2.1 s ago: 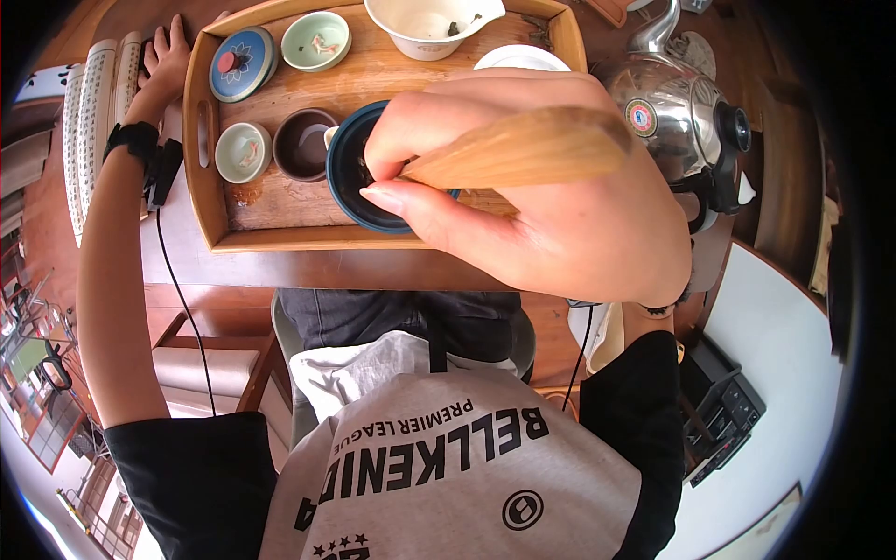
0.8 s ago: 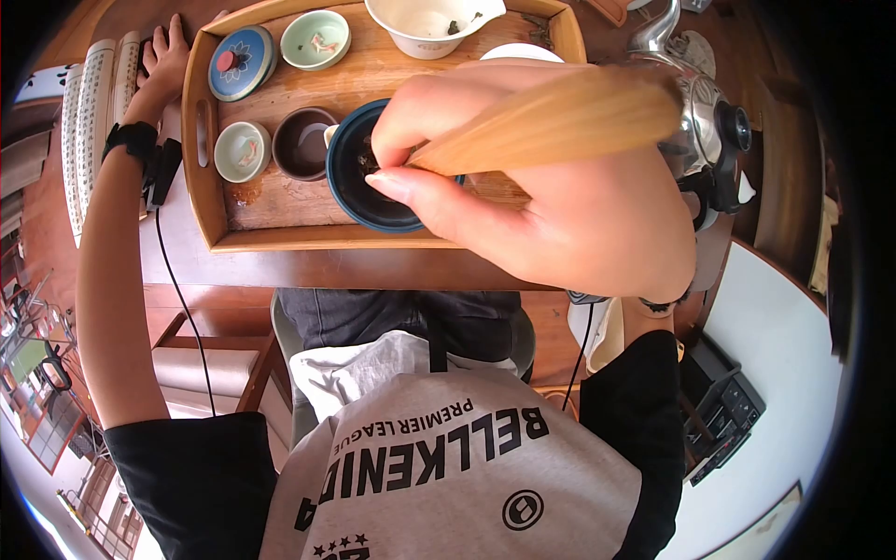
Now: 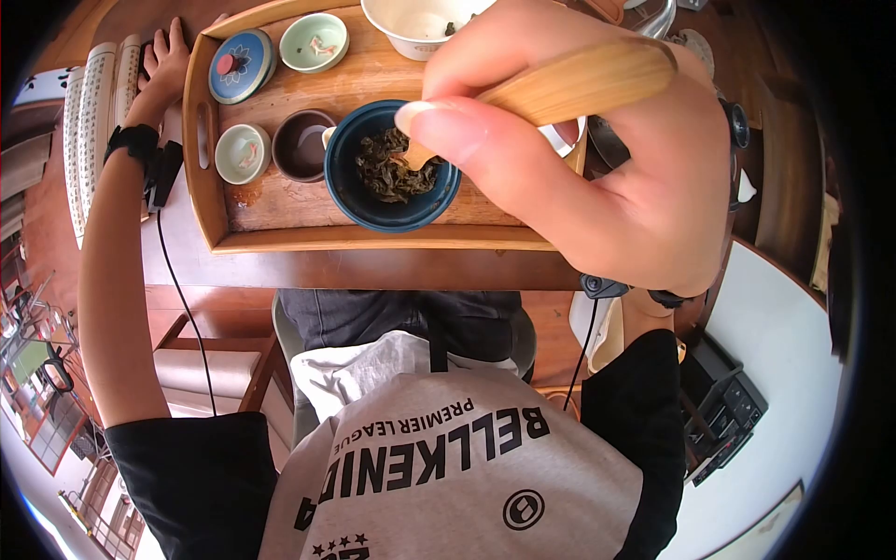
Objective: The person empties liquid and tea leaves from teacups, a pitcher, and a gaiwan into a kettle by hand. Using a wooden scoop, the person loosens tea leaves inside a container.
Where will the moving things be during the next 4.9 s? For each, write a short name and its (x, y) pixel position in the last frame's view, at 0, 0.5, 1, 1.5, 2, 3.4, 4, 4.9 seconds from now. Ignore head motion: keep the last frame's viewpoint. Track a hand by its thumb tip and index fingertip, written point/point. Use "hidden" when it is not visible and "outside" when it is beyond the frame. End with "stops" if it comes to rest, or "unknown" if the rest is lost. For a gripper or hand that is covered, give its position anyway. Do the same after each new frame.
wooden tea scoop: (511, 101) (456, 151) hidden hidden hidden hidden hidden (491, 141)
left hand: (208, 61)/(177, 16) (219, 38)/(173, 20) (217, 22)/(165, 24) (215, 23)/(164, 25) (214, 25)/(166, 25) (203, 30)/(169, 22) unknown
right hand: (446, 121)/(457, 113) (396, 153)/(413, 148) (337, 194)/(342, 222) (381, 191)/(465, 293) (331, 215)/(444, 270) (558, 130)/(562, 230) (522, 79)/(562, 191) (519, 175)/(416, 235)

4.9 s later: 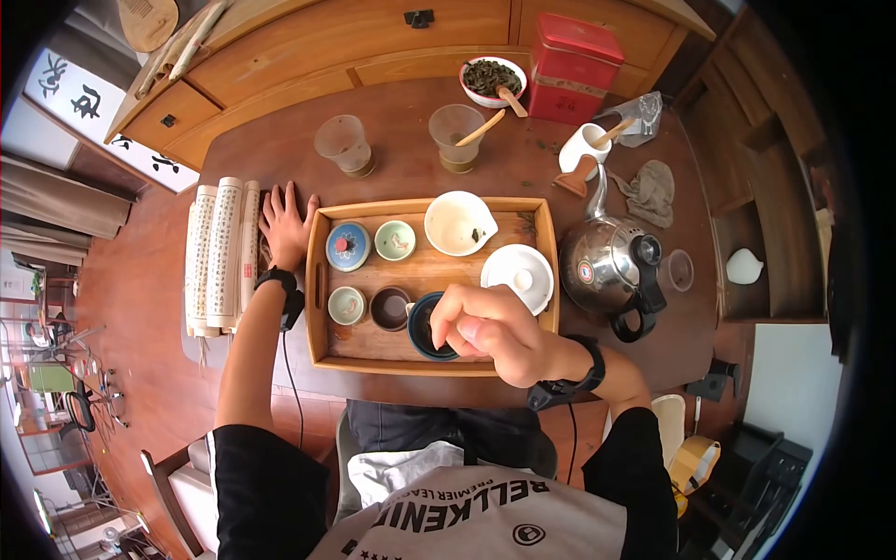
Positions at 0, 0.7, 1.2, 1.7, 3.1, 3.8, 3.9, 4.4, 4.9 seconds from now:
wooden tea scoop: (462, 319) hidden hidden hidden (477, 308) (491, 308) (487, 311) (508, 329) (512, 305)
right hand: (466, 327)/(445, 344) (465, 343)/(449, 361) (465, 354)/(450, 371) (457, 358)/(449, 372) (453, 287)/(456, 287) (499, 290)/(497, 302) (499, 308)/(494, 310) (533, 338)/(515, 331) (535, 307)/(520, 307)

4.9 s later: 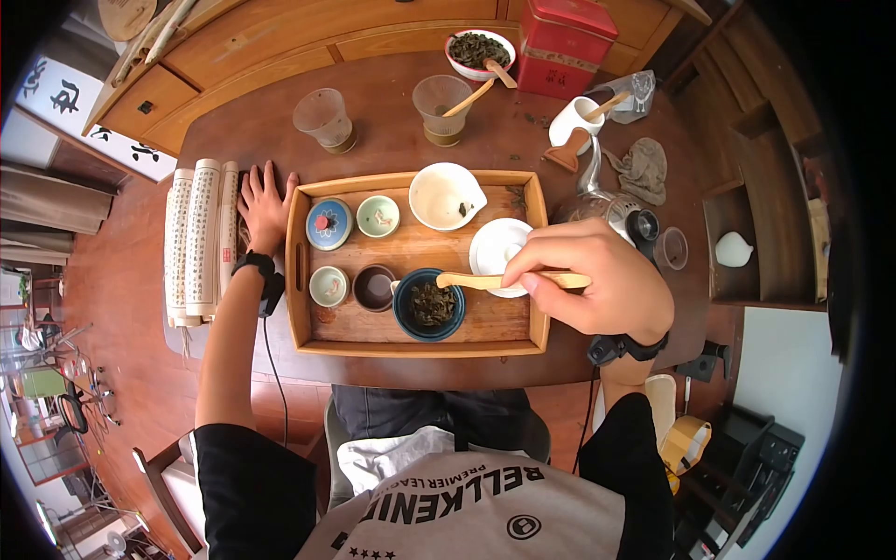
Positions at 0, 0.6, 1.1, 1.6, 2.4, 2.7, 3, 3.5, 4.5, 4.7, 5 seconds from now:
wooden tea scoop: (507, 281) (512, 265) (514, 272) (504, 267) (491, 295) (501, 301) (506, 305) (535, 357) (506, 385) (499, 382) (514, 358)
right hand: (532, 283)/(515, 282) (529, 253)/(519, 253) (509, 244)/(519, 264) (509, 242)/(517, 257) (500, 291)/(508, 283) (511, 303)/(515, 290) (525, 299)/(517, 290) (606, 364)/(573, 355) (535, 414)/(523, 392) (520, 409)/(512, 379) (541, 389)/(532, 360)

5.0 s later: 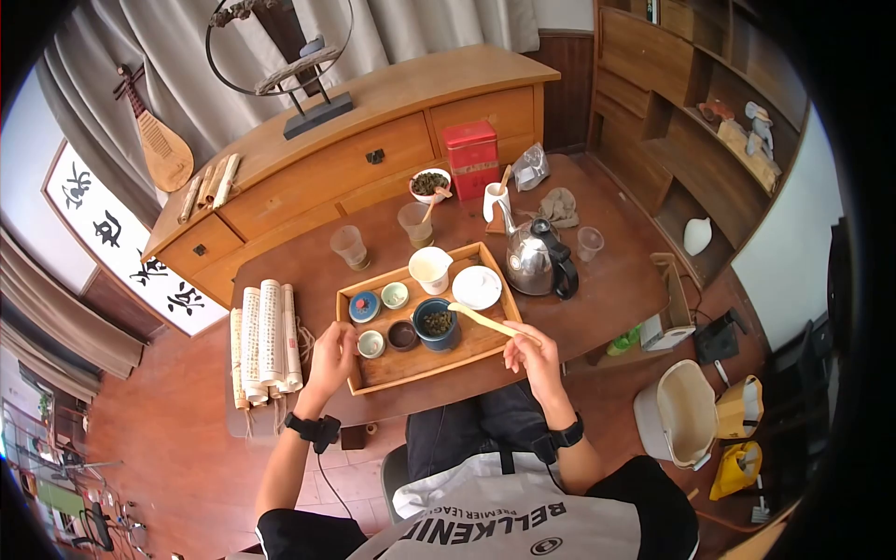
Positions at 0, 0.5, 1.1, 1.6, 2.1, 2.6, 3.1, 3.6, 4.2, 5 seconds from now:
wooden tea scoop: (491, 323) (495, 308) (512, 288) (506, 202) (490, 171) (435, 216) (465, 316) (457, 310) (448, 307) (449, 311)
left hand: (352, 332)/(352, 336) (372, 288)/(366, 297) (359, 260)/(355, 263) (332, 262)/(325, 262) (321, 277)/(312, 281) (322, 277)/(318, 273) (348, 287)/(335, 289) (365, 292)/(353, 291) (358, 296)/(350, 290) (357, 295)/(351, 289)
right hand: (517, 335)/(504, 323) (523, 318)/(509, 311) (559, 293)/(536, 289) (540, 175)/(527, 195) (497, 148)/(499, 161) (447, 195)/(448, 210) (488, 304)/(480, 316) (468, 299)/(463, 312) (457, 294)/(454, 308) (458, 300)/(453, 312)

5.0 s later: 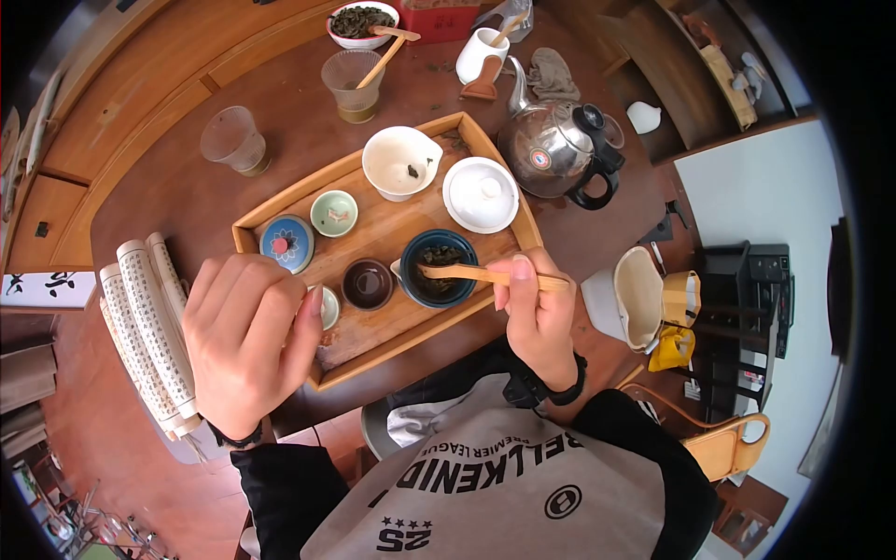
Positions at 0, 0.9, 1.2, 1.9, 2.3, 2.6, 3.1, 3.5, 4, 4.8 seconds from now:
rolled white calligraphy scroll: (153, 330) (153, 330) (153, 330) (153, 330) (153, 330) (153, 330) (153, 330) (153, 330) (172, 312) (184, 308)
left hand: (308, 293)/(296, 295) (311, 295)/(305, 297) (285, 309)/(293, 282) (373, 377)/(379, 363) (396, 360)/(401, 348) (398, 360)/(406, 343) (399, 364)/(401, 349) (216, 193)/(222, 206) (223, 186)/(230, 197) (225, 182)/(237, 197)
right hand: (515, 260)/(492, 271) (527, 275)/(499, 289) stops

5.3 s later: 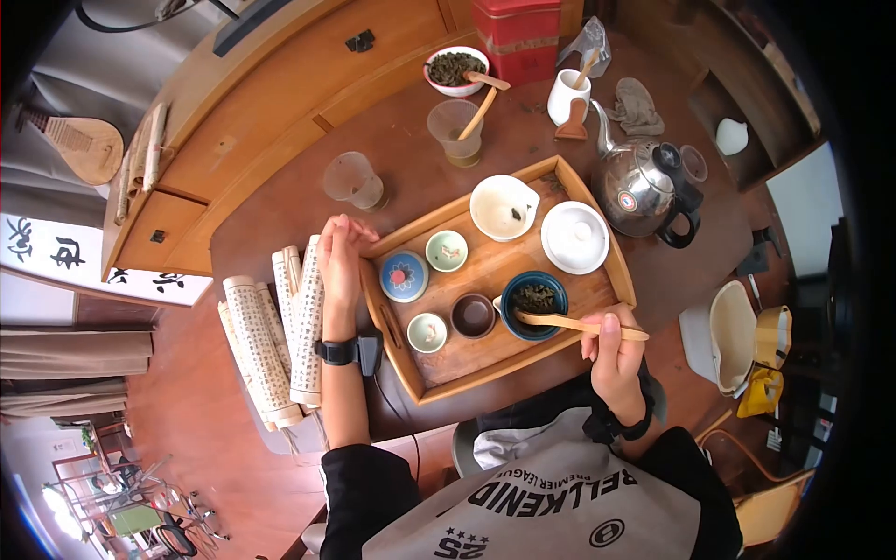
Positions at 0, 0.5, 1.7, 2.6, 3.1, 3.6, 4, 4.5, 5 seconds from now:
rolled white calligraphy scroll: (307, 322) (318, 295) (278, 334) stops
left hand: (340, 220)/(355, 230) (329, 295)/(314, 258) (382, 235)/(388, 230) (354, 241)/(360, 233) (324, 248)/(340, 233) (349, 246)/(357, 240) (339, 250)/(355, 240) stops
right hand: (609, 316)/(586, 324) (600, 325)/(583, 331) (598, 331)/(581, 334) (603, 323)/(584, 329) (605, 319)/(585, 326) (606, 318)/(585, 325) (608, 313)/(586, 320) (612, 319)/(593, 318) (605, 319)/(584, 320)

